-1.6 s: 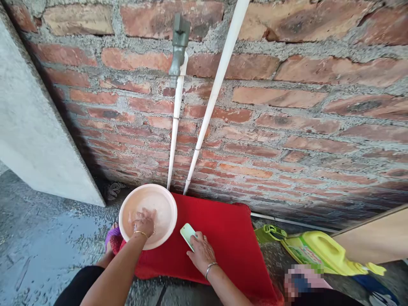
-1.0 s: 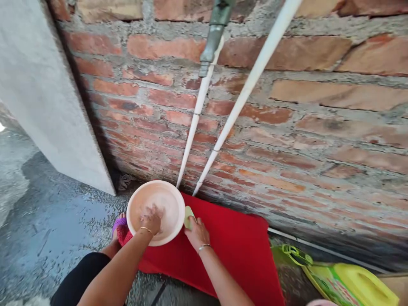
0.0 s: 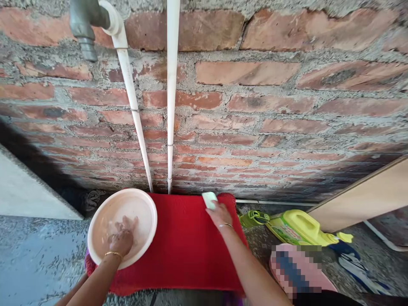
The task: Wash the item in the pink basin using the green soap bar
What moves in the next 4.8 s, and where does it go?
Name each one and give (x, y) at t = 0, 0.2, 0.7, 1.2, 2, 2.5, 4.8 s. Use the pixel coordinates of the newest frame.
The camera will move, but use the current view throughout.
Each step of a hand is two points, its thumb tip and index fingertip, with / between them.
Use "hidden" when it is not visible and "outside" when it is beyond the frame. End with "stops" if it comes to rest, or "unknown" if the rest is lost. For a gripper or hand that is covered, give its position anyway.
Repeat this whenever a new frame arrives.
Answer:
pale green soap-shaped scrubber: (210, 201) (216, 200) (198, 197) (161, 210) (167, 225) (228, 233) (193, 267)
right hand: (207, 209)/(211, 202) (212, 207)/(215, 201) (199, 205)/(200, 198) (162, 220)/(163, 210) (168, 237)/(170, 224) (222, 244)/(226, 235) (201, 276)/(201, 264)

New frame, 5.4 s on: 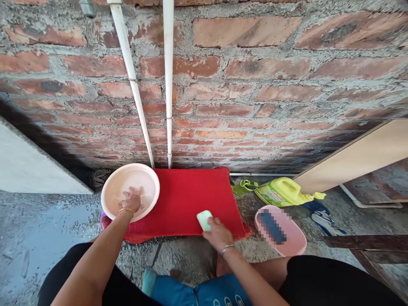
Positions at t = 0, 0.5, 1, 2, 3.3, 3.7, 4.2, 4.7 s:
pale green soap-shaped scrubber: (206, 221) (182, 219) (236, 216) (203, 205) (174, 201) (222, 200) (192, 196) (195, 192)
right hand: (209, 232)/(209, 225) (184, 231)/(185, 219) (224, 218)/(228, 214) (201, 215)/(203, 208) (175, 212)/(176, 203) (218, 205)/(222, 201) (191, 204)/(194, 196) (189, 197)/(193, 191)

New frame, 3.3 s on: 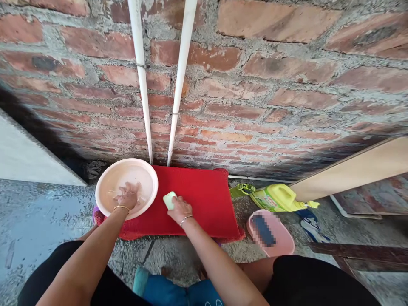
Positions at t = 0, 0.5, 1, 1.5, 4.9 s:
pale green soap-shaped scrubber: (171, 201) (221, 204) (191, 197) (194, 194) (173, 177)
left hand: (136, 202)/(138, 185) (135, 202)/(138, 186) (136, 203)/(139, 186) (135, 202)/(139, 186) (134, 202)/(133, 195)
right hand: (172, 214)/(173, 204) (216, 210)/(220, 206) (189, 207)/(192, 198) (187, 200)/(191, 193) (170, 184)/(171, 178)

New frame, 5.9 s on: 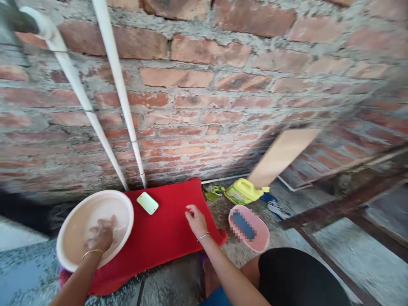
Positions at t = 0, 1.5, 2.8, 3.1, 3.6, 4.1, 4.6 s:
pale green soap-shaped scrubber: (147, 202) (191, 186) (178, 207) (144, 223) (215, 212) (155, 238) (171, 226)
right hand: (187, 210)/(185, 207) (189, 191)/(191, 186) (171, 216)/(174, 208) (144, 236)/(143, 225) (210, 215)/(215, 212) (155, 252)/(156, 240) (170, 235)/(173, 230)

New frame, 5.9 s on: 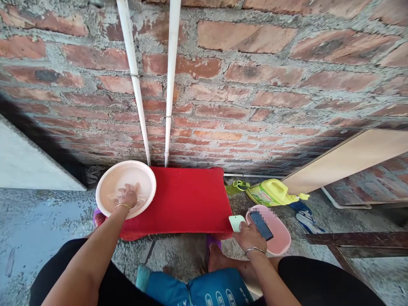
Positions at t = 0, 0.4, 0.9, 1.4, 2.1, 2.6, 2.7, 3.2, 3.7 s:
pale green soap-shaped scrubber: (238, 224) (160, 244) (223, 237) (160, 215) (198, 203) (208, 201) (221, 204) (178, 198) (208, 200)
right hand: (233, 230)/(234, 228) (168, 249)/(161, 247) (231, 244)/(223, 244) (159, 227)/(160, 216) (196, 211)/(199, 206) (206, 208)/(209, 202) (216, 208)/(220, 204) (179, 208)/(180, 199) (202, 209)/(204, 200)

